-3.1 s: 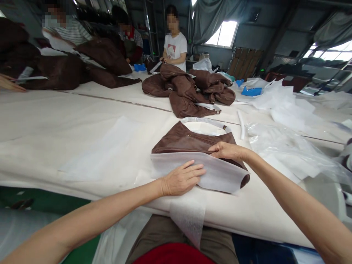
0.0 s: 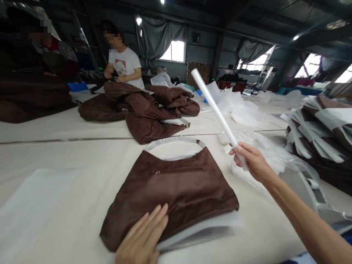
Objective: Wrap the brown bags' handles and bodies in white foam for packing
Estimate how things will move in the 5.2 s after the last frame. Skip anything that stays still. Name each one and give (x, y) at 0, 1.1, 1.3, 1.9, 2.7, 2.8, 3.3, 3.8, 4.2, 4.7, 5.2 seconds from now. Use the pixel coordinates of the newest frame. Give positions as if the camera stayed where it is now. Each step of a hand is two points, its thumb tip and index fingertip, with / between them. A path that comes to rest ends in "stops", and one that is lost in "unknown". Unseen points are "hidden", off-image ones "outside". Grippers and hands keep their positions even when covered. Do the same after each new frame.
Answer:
brown handbag: (173, 194) (186, 198) (181, 202) (179, 199) (175, 196) (175, 194) (171, 192) (174, 198) (171, 206) (171, 206) (179, 204)
rolled white foam tube: (219, 117) (195, 231) (204, 254) (97, 260) stops
translucent white foam strip: outside outside outside outside (178, 196) (178, 187) (175, 155) (175, 169) (179, 172) (179, 175) (185, 175)
left hand: (148, 240)/(167, 217) (162, 235)/(175, 215) (155, 236)/(175, 217) (173, 255)/(179, 223) (179, 238)/(189, 214) (180, 236)/(189, 215) (179, 228)/(188, 215) (177, 237)/(189, 214) (186, 235)/(190, 215) (186, 223)/(181, 187) (191, 223)/(184, 186)
right hand: (237, 146)/(229, 147) (216, 231)/(212, 224) (236, 240)/(233, 240) (203, 238)/(186, 227) unknown

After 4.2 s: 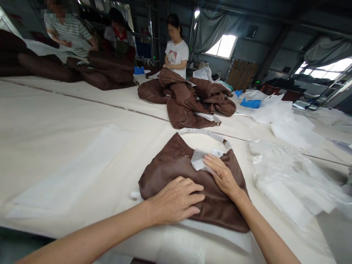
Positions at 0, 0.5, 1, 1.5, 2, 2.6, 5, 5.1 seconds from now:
brown handbag: (194, 183) (193, 184) (199, 184) (201, 184) (198, 178) stops
translucent white foam strip: (202, 161) (202, 163) (207, 166) outside (201, 187) (198, 191) hidden hidden
left hand: (198, 213)/(204, 200) (198, 204)/(203, 173) (203, 206)/(204, 174) (202, 204)/(204, 175) (195, 190)/(202, 176) (194, 172)/(194, 179) unknown
right hand: (210, 168)/(202, 161) (208, 175)/(200, 166) outside outside (212, 183)/(213, 195) (209, 179)/(216, 192) outside outside

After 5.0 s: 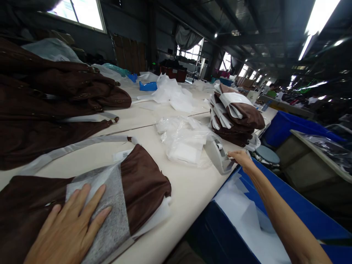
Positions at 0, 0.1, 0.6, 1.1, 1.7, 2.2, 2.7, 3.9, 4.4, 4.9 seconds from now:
translucent white foam strip: hidden hidden hidden (101, 213) (104, 227) (106, 219) (106, 221) hidden hidden hidden
piece of clear tape: hidden hidden (236, 161) (227, 183) (100, 181) (96, 178) hidden hidden hidden hidden
piece of clear tape: hidden hidden hidden hidden hidden hidden hidden hidden (237, 161) (232, 181)
right hand: (227, 147)/(228, 153) (229, 147)/(228, 149) (238, 159)/(239, 162) (224, 181)/(228, 188) (119, 181)/(119, 182) (113, 175)/(111, 179) (104, 163)/(108, 157) (228, 153)/(229, 157) (237, 160)/(239, 163) (232, 175)/(233, 182)

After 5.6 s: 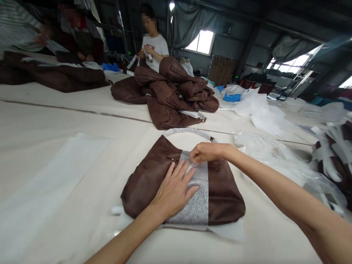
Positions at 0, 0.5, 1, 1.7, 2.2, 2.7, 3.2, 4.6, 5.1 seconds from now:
translucent white foam strip: (194, 192) (193, 191) (193, 193) (191, 188) (191, 192) (191, 183) (192, 189) (190, 192) (191, 193)
piece of clear tape: (191, 158) (190, 151) (198, 157) hidden hidden hidden hidden (191, 179) (201, 181)
left hand: (197, 189)/(195, 170) (198, 190)/(195, 171) (197, 189)/(196, 171) (196, 186)/(195, 169) (197, 186)/(195, 169) (196, 185)/(194, 168) (194, 185)/(194, 169) (189, 180)/(192, 186) (189, 181)/(196, 181)
right hand: (193, 166)/(196, 166) (191, 154)/(194, 155) (201, 156)/(202, 160) (270, 252)/(239, 249) unknown

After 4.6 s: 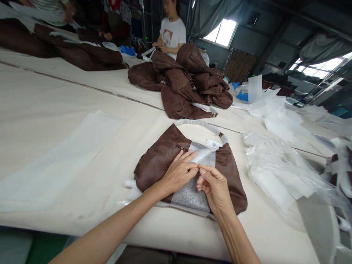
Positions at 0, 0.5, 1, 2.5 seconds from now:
piece of clear tape: (199, 167) (208, 171) (200, 168) (198, 169)
right hand: (201, 170)/(199, 168) (212, 172)/(210, 175) (204, 169)/(201, 169) (200, 170)/(199, 174)

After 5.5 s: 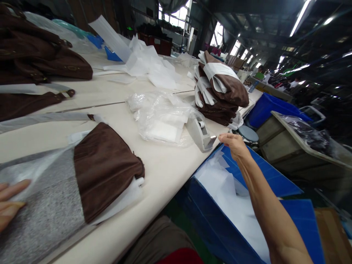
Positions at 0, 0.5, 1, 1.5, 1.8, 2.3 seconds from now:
translucent white foam strip: hidden hidden (36, 221) (38, 223) (46, 219) (42, 220)
piece of clear tape: (216, 137) (215, 156) (147, 165) outside outside hidden
right hand: (219, 138)/(220, 139) (213, 152)/(217, 157) (113, 233)/(134, 233) (21, 179)/(19, 185) (22, 178)/(26, 181) (5, 146)/(28, 152)

